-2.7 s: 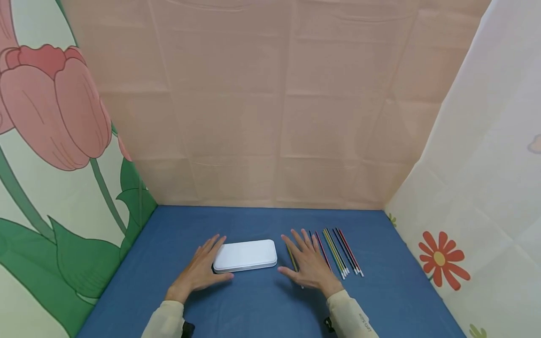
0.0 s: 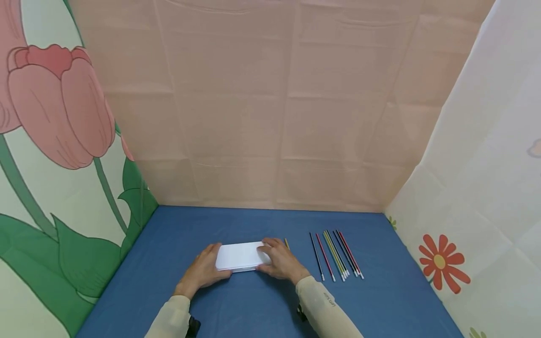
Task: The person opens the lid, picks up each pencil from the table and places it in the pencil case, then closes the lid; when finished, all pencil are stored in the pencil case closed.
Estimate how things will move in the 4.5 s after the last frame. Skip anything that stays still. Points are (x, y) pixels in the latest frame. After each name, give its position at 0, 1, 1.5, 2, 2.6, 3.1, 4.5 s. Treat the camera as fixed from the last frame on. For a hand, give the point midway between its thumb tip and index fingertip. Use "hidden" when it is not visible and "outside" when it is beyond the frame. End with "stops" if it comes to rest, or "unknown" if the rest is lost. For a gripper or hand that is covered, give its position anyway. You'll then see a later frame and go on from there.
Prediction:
right hand: (253, 258) (253, 258) (254, 259) (254, 257) (255, 254) (262, 248) (266, 228)

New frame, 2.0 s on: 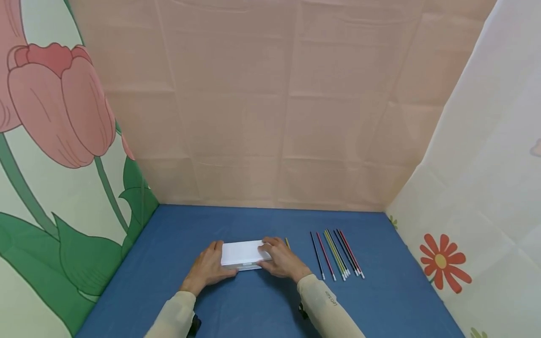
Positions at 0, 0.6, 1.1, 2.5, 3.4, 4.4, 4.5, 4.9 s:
right hand: (254, 256) (256, 253) (262, 247) (266, 227) (262, 244) (262, 248) stops

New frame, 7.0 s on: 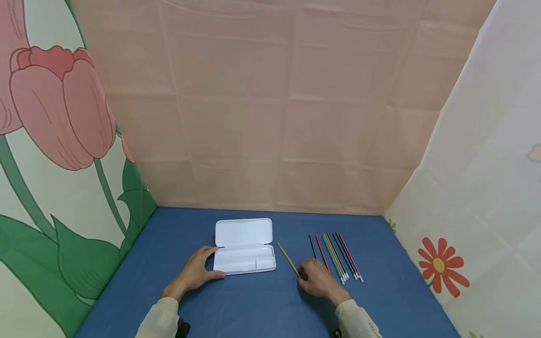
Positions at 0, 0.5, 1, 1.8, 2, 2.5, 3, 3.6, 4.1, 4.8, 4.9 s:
yellow pencil: (292, 265) (292, 264) (291, 255) (270, 251) (264, 251) (252, 255) (243, 256) (240, 258) hidden hidden hidden
right hand: (294, 278) (298, 275) (300, 267) (283, 259) (278, 257) (267, 256) (257, 254) (254, 255) (255, 255) (258, 251) (259, 251)

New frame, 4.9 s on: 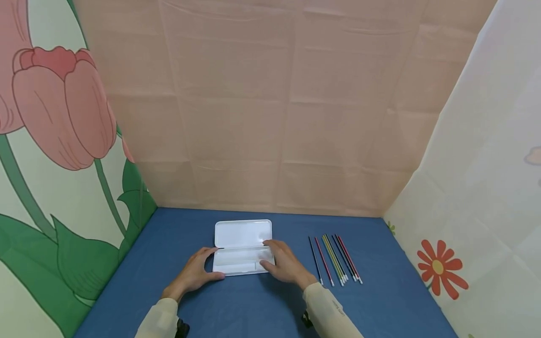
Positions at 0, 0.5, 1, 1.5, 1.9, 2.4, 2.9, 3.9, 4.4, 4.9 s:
dark blue pencil: (315, 260) (315, 260) (315, 260) (315, 260) (315, 260) (309, 263) (300, 266) (300, 262) (290, 255) (274, 252)
right hand: (258, 252) (272, 257) (295, 261) (312, 268) (311, 271) (312, 274) (311, 275) (314, 268) (305, 261) (289, 255)

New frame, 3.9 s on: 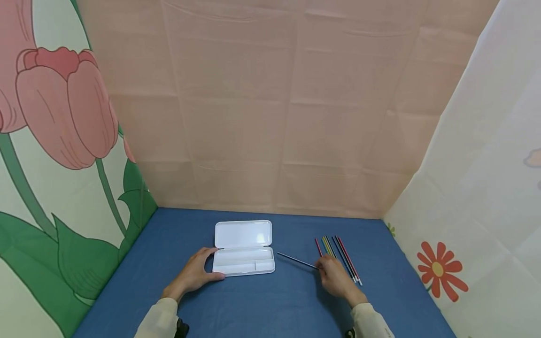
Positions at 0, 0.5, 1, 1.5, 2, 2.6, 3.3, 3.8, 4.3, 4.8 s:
dark blue pencil: (300, 262) (290, 255) (274, 253) (256, 253) (245, 255) (239, 258) stops
right hand: (314, 269) (305, 262) (289, 256) (272, 253) (261, 254) (255, 255) (254, 256) (252, 254) (255, 255) (266, 257)

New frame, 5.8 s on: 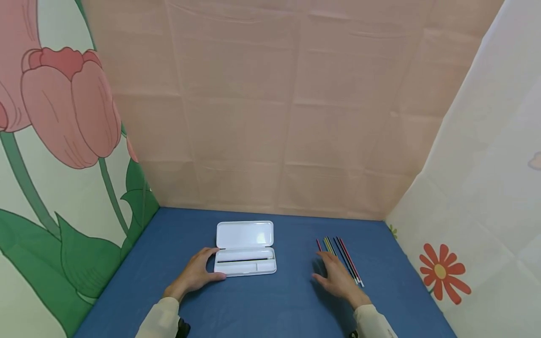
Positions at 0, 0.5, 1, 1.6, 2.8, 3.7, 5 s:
red pencil: (319, 246) (319, 246) (324, 263) (315, 267) (305, 265) (270, 256) (241, 254)
right hand: (310, 263) (320, 267) (320, 270) (319, 273) (315, 273) (282, 259) (254, 256)

